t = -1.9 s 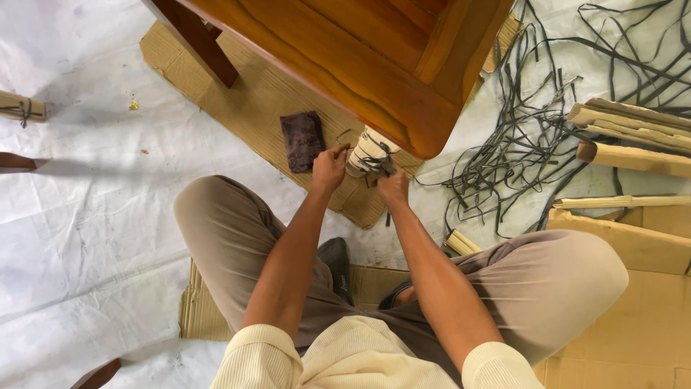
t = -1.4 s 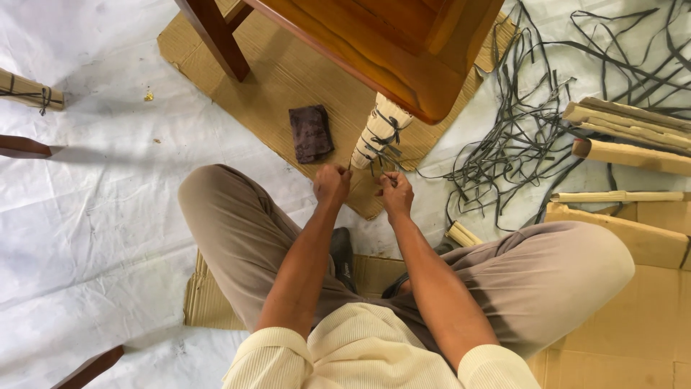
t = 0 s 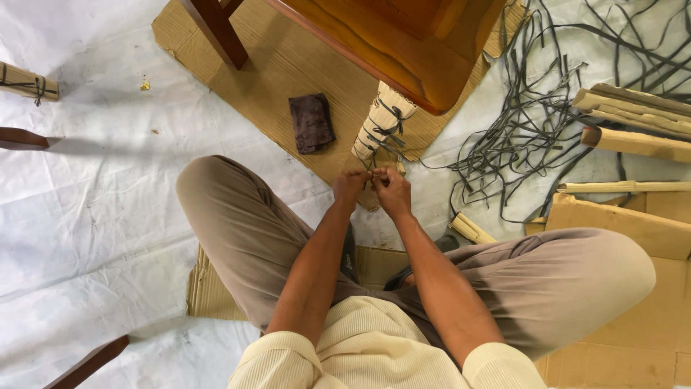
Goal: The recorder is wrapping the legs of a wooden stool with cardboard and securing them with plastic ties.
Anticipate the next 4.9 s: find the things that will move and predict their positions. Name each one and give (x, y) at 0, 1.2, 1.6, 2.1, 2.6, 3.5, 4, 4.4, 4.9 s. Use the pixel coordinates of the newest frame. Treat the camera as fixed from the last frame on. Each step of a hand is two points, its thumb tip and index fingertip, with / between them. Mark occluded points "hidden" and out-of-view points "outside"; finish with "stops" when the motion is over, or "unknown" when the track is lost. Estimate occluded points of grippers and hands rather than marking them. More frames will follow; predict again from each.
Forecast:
left hand: (370, 172)/(370, 174) (357, 164)/(363, 165) (361, 167)/(362, 171) (360, 172)/(358, 171) (352, 166)/(349, 167) (353, 167)/(356, 162) (364, 171)/(360, 169) (360, 162)/(359, 164) (362, 166)/(359, 162)
right hand: (374, 177)/(375, 172) (368, 172)/(368, 170) (370, 169)/(371, 167) (366, 177)/(363, 170) (381, 169)/(385, 169) (373, 174)/(371, 166) (365, 169)/(365, 162) (364, 170)/(364, 164) (370, 165)/(373, 167)

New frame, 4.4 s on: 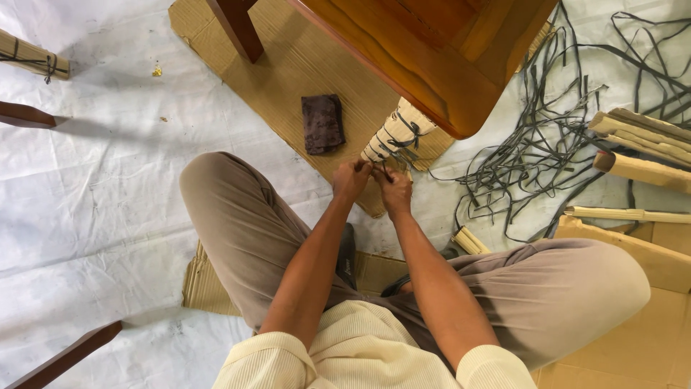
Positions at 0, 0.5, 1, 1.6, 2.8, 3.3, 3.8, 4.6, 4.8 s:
right hand: (374, 171)/(373, 165) (378, 167)/(382, 169) (376, 168)/(374, 165) (373, 171)/(370, 167) (379, 177)/(382, 178) (375, 179)/(377, 181) (374, 181)/(374, 182) (376, 187)/(378, 189) (376, 192)/(380, 193)

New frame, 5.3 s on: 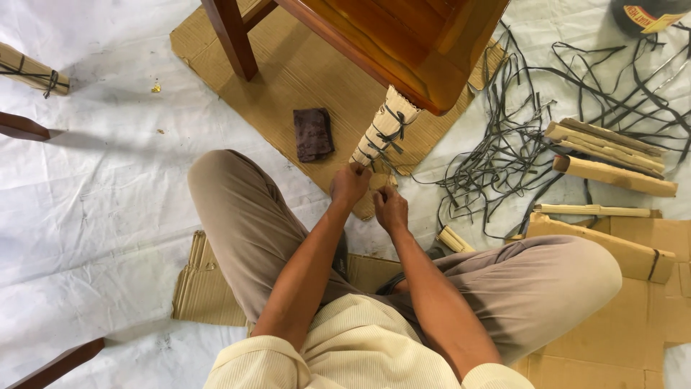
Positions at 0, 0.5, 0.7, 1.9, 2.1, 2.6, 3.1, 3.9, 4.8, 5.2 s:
wooden stool: (391, 32) (391, 32) (391, 32) outside outside outside outside outside outside outside
large flat cardboard sheet: (311, 84) (311, 84) (311, 84) (311, 84) (311, 84) (311, 84) (311, 84) (311, 84) (311, 84) (328, 62)
black plastic tie: (370, 175) (366, 153) (366, 153) (366, 153) (366, 153) (366, 153) (366, 153) hidden hidden hidden
left hand: (369, 170)/(365, 171) (339, 149)/(331, 142) (328, 141)/(317, 139) (235, 3)/(235, 1) outside outside outside outside (266, 79)/(243, 63) (314, 144)/(304, 130)
right hand: (374, 191)/(377, 193) (421, 132)/(421, 133) (444, 117)/(445, 116) (434, 77)/(468, 50) (435, 62)/(463, 33) (434, 63)/(468, 32) (442, 9)/outside outside outside outside

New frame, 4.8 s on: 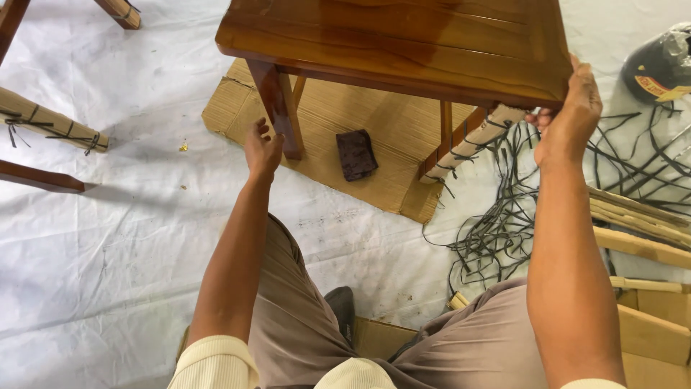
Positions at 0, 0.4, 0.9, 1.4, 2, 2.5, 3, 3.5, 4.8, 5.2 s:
wooden stool: (397, 38) (396, 49) (386, 35) (388, 38) (458, 55) (462, 50) (469, 49) (469, 57) (462, 103) (454, 107)
large flat cardboard sheet: (340, 117) (339, 122) (342, 117) (344, 121) (304, 160) (288, 136) (300, 132) (292, 136) (308, 171) (305, 179)
left hand: (281, 134)/(262, 120) (322, 193)/(313, 179) (313, 167)/(315, 174) (318, 181)/(322, 184) (372, 207)/(376, 213) (291, 194)/(282, 207) (283, 180)/(286, 192) (285, 191)/(285, 200) (322, 253)/(322, 266) (325, 258)/(332, 269)
right hand: (588, 68)/(563, 55) (598, 75)/(569, 58) (581, 81)/(549, 93) (592, 81)/(566, 90) (684, 77)/(645, 78) (481, 105)/(494, 105) (472, 99)/(470, 116) (453, 119)/(463, 122) (518, 166)/(516, 137) (523, 169)/(514, 145)

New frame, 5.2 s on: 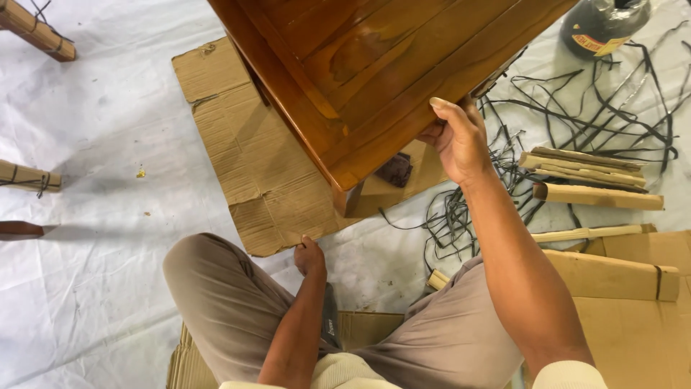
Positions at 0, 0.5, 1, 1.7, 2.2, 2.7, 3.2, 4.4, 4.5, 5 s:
wooden stool: (378, 56) (366, 68) (329, 57) stops
large flat cardboard sheet: (272, 162) (398, 150) stops
pile of black plastic ties: (456, 216) (456, 216) (456, 216) (492, 203) (502, 172) (514, 191) (495, 228) (500, 211) stops
curled brown cardboard sleeve: (599, 197) (599, 197) (599, 197) (599, 197) (599, 197) (599, 197) (599, 197) (599, 197) (626, 189) (617, 201)
left hand: (305, 233)/(315, 243) (380, 233)/(375, 237) (400, 225)/(395, 222) (403, 227)/(410, 197) (406, 230)/(412, 195) (404, 231)/(410, 195) (398, 239)/(404, 207) (409, 247)/(419, 222) stops
right hand: (441, 102)/(435, 81) (444, 113)/(439, 100) (408, 215)/(417, 195) (471, 173)/(487, 158) (466, 127)/(472, 109) (490, 169)/(515, 165) (454, 218)/(475, 215) (533, 194)/(549, 194) (534, 192)/(553, 187) (540, 207)/(564, 204)

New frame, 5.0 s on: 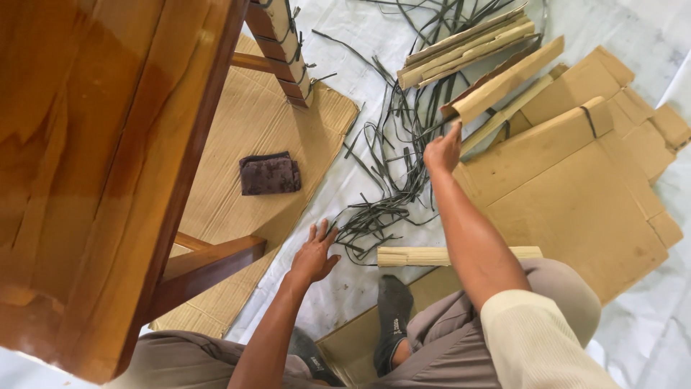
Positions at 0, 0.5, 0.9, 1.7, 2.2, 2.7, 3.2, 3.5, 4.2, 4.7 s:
curled brown cardboard sleeve: (505, 82) (438, 148) (380, 231) (292, 286) (257, 298) (263, 297) (240, 313) (246, 327) (179, 372) (215, 335)
black plastic tie: hidden hidden hidden hidden (362, 266) (381, 247) (403, 247) (377, 263) (332, 378) (330, 385)
left hand: (337, 259)/(337, 228) (340, 244)/(338, 221) (352, 263)/(335, 216) (292, 290)/(283, 267) (264, 293)/(253, 268) (259, 289)/(247, 269) (249, 292)/(233, 276) (249, 302)/(239, 286) (215, 344)/(186, 321) (209, 378)/(194, 314)
right hand: (440, 135)/(459, 119) (378, 207)/(404, 184) (329, 297)/(351, 257) (385, 236)/(354, 210) (370, 274)/(353, 240) (386, 253)/(396, 250) (417, 247)/(420, 234) (342, 279)/(332, 239) (276, 331)/(262, 316) (249, 338)/(238, 304)

